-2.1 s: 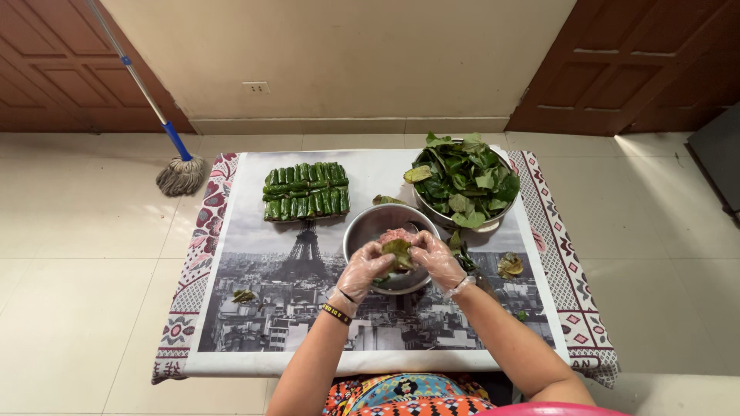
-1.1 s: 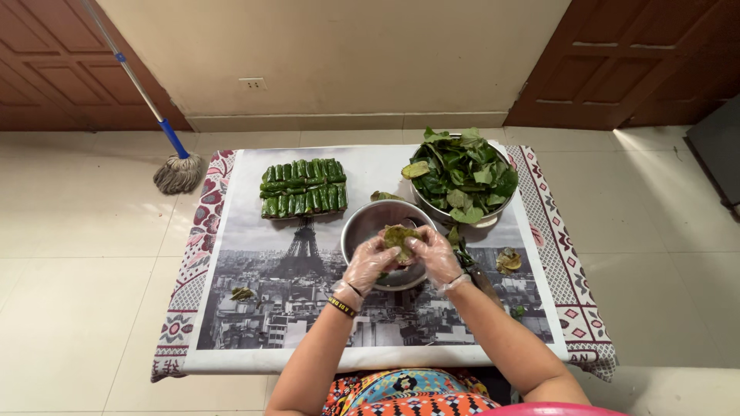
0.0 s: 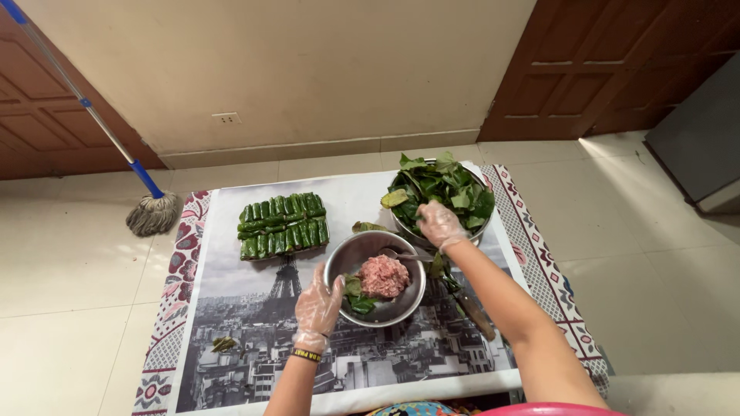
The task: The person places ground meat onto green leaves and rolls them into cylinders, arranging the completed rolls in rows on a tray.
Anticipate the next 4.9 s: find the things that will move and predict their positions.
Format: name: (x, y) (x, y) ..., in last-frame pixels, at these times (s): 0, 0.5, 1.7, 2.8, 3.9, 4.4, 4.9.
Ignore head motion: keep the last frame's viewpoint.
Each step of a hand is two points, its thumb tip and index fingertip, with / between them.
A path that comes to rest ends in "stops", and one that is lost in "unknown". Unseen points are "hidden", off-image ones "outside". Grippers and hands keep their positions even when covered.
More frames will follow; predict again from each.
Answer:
small yellowish-green leaf: (353, 285) (353, 285) hidden hidden (346, 268) (345, 276) hidden
large dark green leaf: hidden (446, 228) (381, 282) (307, 273) (337, 270) (340, 266) (338, 264)
left hand: (338, 276)/(321, 262) (347, 279)/(332, 262) (374, 281)/(373, 270) (298, 272)/(300, 269) (329, 272)/(351, 268) (333, 274)/(346, 268) (337, 272)/(344, 270)
right hand: (418, 223)/(419, 217) (438, 203)/(438, 206) (381, 279)/(374, 269) (351, 293)/(352, 289) (339, 280)/(331, 259) (349, 278)/(341, 254) (343, 273)/(341, 237)

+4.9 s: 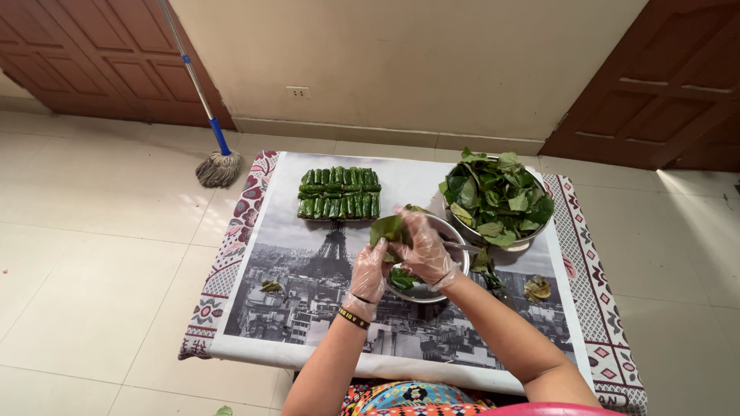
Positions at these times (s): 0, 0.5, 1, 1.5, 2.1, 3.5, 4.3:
large dark green leaf: (386, 232) (387, 237) (390, 235) (415, 253) (388, 232) (387, 247) (398, 252)
left hand: (384, 240)/(390, 241) (381, 238)/(389, 236) (381, 235)/(389, 235) (412, 255)/(419, 249) (386, 232)/(388, 230) (384, 244)/(389, 239) (397, 249)/(401, 245)
right hand: (390, 241)/(395, 206) (396, 242)/(393, 219) (401, 254)/(389, 224) (422, 248)/(421, 245) (425, 251)/(422, 242) (451, 254)/(432, 243) (449, 253)/(436, 249)

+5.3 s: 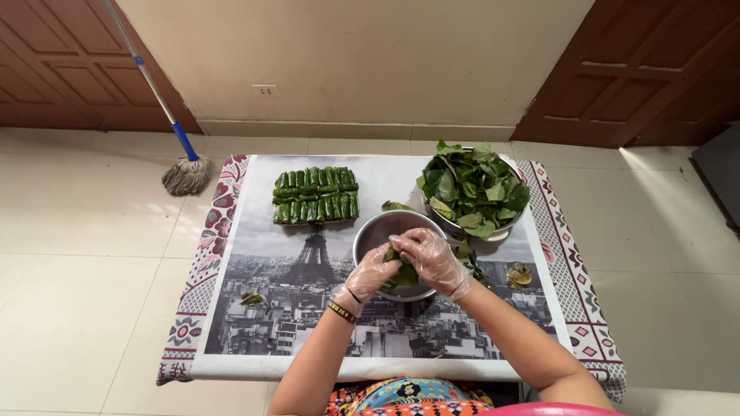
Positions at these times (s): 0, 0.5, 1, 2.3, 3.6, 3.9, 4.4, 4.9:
large dark green leaf: (401, 266) (406, 268) (398, 264) (380, 258) (399, 267) (399, 267) (400, 267) (402, 244)
portion of pink ground meat: hidden hidden (396, 247) (374, 242) (394, 249) (395, 250) hidden hidden
left hand: (399, 262)/(406, 252) (403, 260)/(412, 242) (403, 253)/(405, 245) (378, 245)/(381, 238) (397, 253)/(402, 243) (398, 255)/(403, 243) (396, 254)/(403, 246) (392, 244)/(406, 240)
right hand: (403, 252)/(391, 238) (402, 252)/(401, 242) (410, 251)/(405, 244) (409, 268)/(406, 237) (411, 251)/(411, 249) (415, 249)/(412, 238) (409, 254)/(401, 245) (406, 250)/(401, 239)

